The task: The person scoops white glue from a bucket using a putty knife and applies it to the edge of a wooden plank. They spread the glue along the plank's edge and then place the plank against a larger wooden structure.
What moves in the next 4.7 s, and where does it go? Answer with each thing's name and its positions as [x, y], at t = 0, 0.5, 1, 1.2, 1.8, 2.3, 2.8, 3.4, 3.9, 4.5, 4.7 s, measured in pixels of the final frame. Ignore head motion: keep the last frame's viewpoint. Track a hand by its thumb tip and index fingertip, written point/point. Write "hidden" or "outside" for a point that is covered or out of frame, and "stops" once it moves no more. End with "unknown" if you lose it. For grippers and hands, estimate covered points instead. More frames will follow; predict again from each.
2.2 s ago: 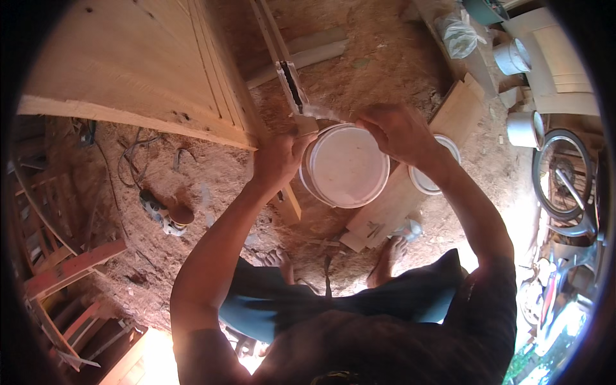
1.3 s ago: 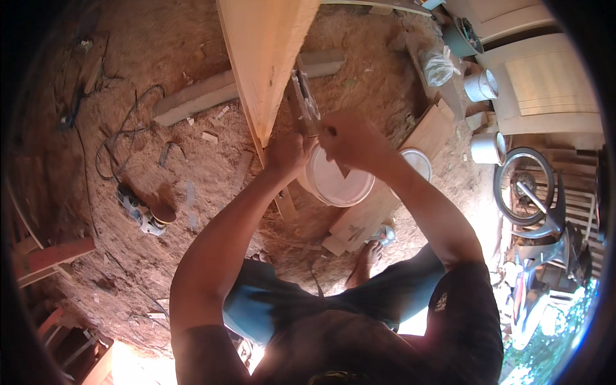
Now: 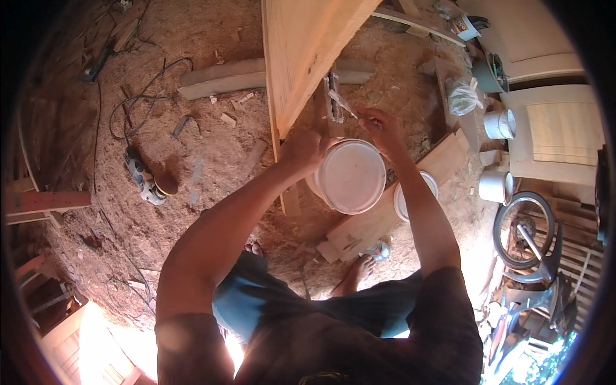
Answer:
narrow putty knife with dark handle: [352, 113] [368, 103] [358, 110] [355, 126] [326, 149] [320, 195] [292, 204] [294, 211] [321, 212] [336, 185] [319, 181]
left hand: [335, 138]/[321, 148] [335, 138]/[317, 152] [332, 176]/[312, 173] [328, 191]/[309, 182] [312, 232]/[301, 219] [303, 281]/[298, 277] [292, 291]/[294, 285] [307, 328]/[298, 308] [314, 296]/[307, 283] [322, 290]/[329, 274] [310, 293]/[315, 282]
right hand: [357, 119]/[357, 110] [382, 113]/[377, 108] [373, 118]/[368, 116] [365, 138]/[359, 138] [327, 156]/[323, 151] [327, 208]/[326, 197] [289, 211]/[292, 203] [298, 220]/[296, 216] [326, 227]/[325, 213] [344, 201]/[342, 184] [334, 200]/[331, 181]

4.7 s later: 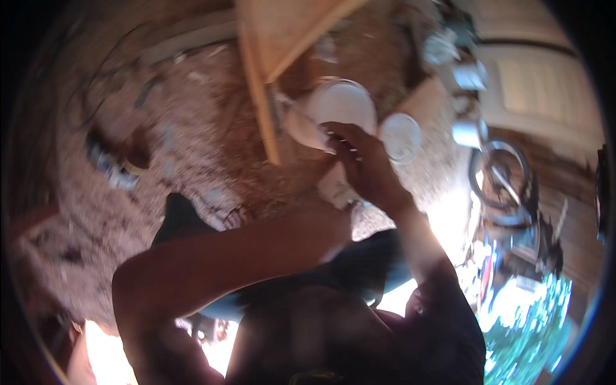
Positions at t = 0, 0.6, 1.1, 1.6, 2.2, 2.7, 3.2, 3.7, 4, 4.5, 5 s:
narrow putty knife with dark handle: [318, 127] [419, 162] [416, 198] [412, 208] [442, 163] [419, 124] [385, 120] [337, 120] [332, 132] [367, 132] [426, 134]
round white bucket lid: [399, 138] [395, 143] [404, 181] [385, 199] stops
wooden plank with tenon ends: [390, 154] [390, 154] [390, 154] [423, 155] [491, 203] [237, 158] [133, 174] [142, 178] [161, 169] [163, 170] [242, 179]
left hand: [322, 247]/[322, 235] [319, 212]/[309, 196] [371, 153]/[370, 126] [399, 159]/[392, 148] [431, 206]/[440, 184] [201, 372]/[132, 272] [104, 265]/[94, 243] [113, 273]/[96, 246] [119, 256]/[104, 237] [129, 273]/[106, 244] [184, 255]/[146, 252]
right hand: [336, 145]/[330, 126] [410, 155]/[407, 157] [407, 196]/[406, 194] [405, 208]/[407, 209] [436, 165]/[429, 157] [422, 135]/[418, 128] [398, 135]/[396, 122] [348, 125]/[347, 126] [343, 134]/[342, 129] [381, 148]/[380, 142] [438, 156]/[441, 138]

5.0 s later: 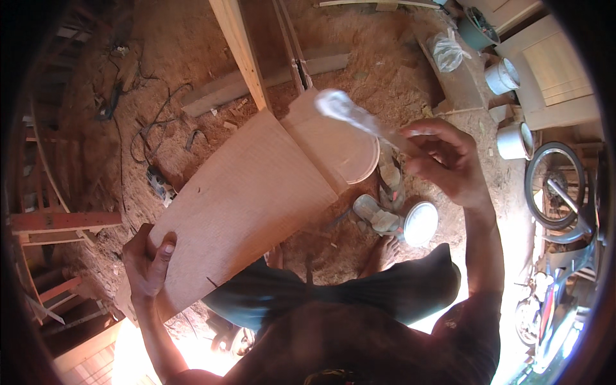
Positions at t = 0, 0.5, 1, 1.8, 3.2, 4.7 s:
narrow putty knife with dark handle: [383, 133] [362, 111] [355, 138] [341, 150] [379, 166] [405, 135]
wooden plank with tenon ends: [245, 202] [242, 201] [233, 196] [218, 195] [218, 191] [240, 192]
right hand: [408, 155]/[402, 132] [401, 138]/[385, 121] [400, 148]/[385, 133] [387, 176]/[370, 155] [425, 178]/[414, 163] [447, 151]/[440, 136]

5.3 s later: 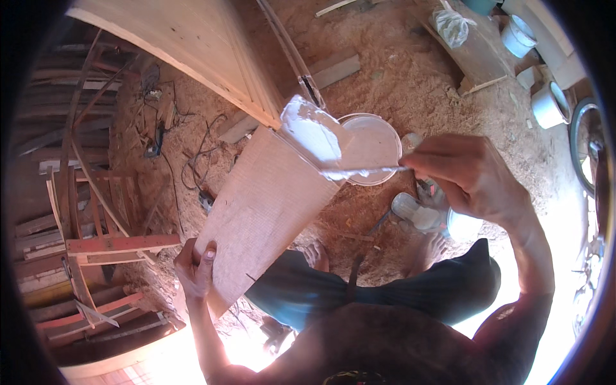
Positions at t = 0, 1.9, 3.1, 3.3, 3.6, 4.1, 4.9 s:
narrow putty knife with dark handle: [380, 170] [406, 164] [378, 122] [406, 118] [367, 149] [359, 158] [351, 144]
wooden plank with tenon ends: [265, 207] [273, 214] [262, 185] [258, 203] [248, 220] [258, 219] [263, 218]
left hand: [213, 245]/[205, 250] [236, 280]/[225, 237] [224, 194]/[213, 190] [217, 223]/[207, 221] [215, 239]/[212, 234] [218, 240]/[215, 239] [228, 236]/[226, 231]
right hand: [429, 172]/[411, 162] [453, 167]/[438, 159] [427, 127]/[415, 114] [434, 133]/[425, 122] [381, 150]/[377, 149] [367, 158]/[365, 155] [398, 142]/[377, 131]

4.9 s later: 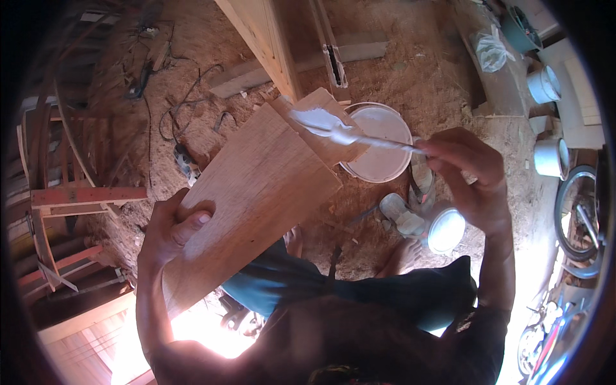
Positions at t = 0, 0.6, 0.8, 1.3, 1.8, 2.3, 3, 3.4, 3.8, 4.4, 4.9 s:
narrow putty knife with dark handle: [385, 143] [382, 151] [346, 128] [351, 101] [389, 156] [383, 125] [341, 163] [370, 123] [371, 184] [364, 65] [427, 182]
wooden plank with tenon ends: [252, 197] [254, 196] [256, 199] [257, 198] [255, 198] [253, 194] [246, 193] [258, 199] [228, 202] [259, 213] [258, 210]
left hand: [211, 216]/[204, 204] [212, 220]/[205, 206] [211, 221]/[205, 208] [219, 223]/[209, 207] [215, 218]/[209, 200] [205, 222]/[204, 200] [206, 230]/[197, 208] [217, 248]/[191, 231] [192, 236]/[186, 222] [217, 255]/[203, 226] [216, 250]/[204, 220]
right hand: [434, 158]/[421, 141] [431, 165]/[413, 147] [406, 141]/[377, 124] [412, 105]/[381, 93] [437, 164]/[419, 151] [432, 163]/[416, 139] [399, 206]/[382, 184] [437, 168]/[418, 145] [431, 201]/[410, 192] [428, 95]/[408, 68] [468, 199]/[465, 183]

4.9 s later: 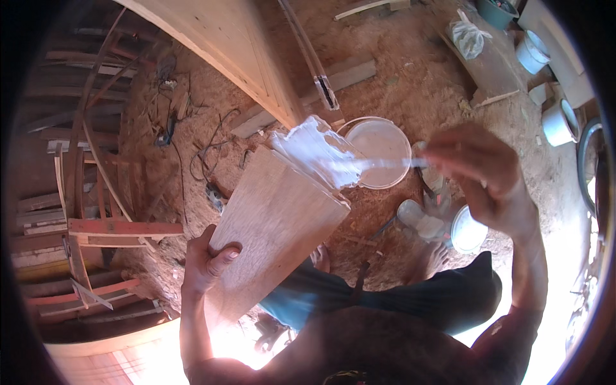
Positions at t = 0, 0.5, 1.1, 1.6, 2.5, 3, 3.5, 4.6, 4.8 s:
narrow putty knife with dark handle: [395, 164] [359, 128] [396, 123] [330, 175] [372, 172] [406, 136] [463, 106] [428, 135] [431, 131]
wooden plank with tenon ends: [274, 221] [272, 222] [266, 215] [268, 214] [277, 220] [264, 213] [99, 264] [257, 234] [282, 232]
left hand: [237, 252]/[231, 235] [235, 250]/[231, 232] [230, 247]/[228, 226] [234, 244]/[229, 233] [241, 251]/[233, 235] [233, 245]/[228, 226] [40, 263]/[30, 259] [176, 278]/[156, 274] [192, 282]/[186, 275]
right hand: [445, 172]/[425, 153] [410, 127]/[385, 116] [437, 151]/[421, 132] [396, 208]/[364, 183] [435, 180]/[403, 166] [457, 158]/[436, 143] [480, 133]/[474, 114] [384, 206]/[382, 154] [393, 186]/[395, 142]

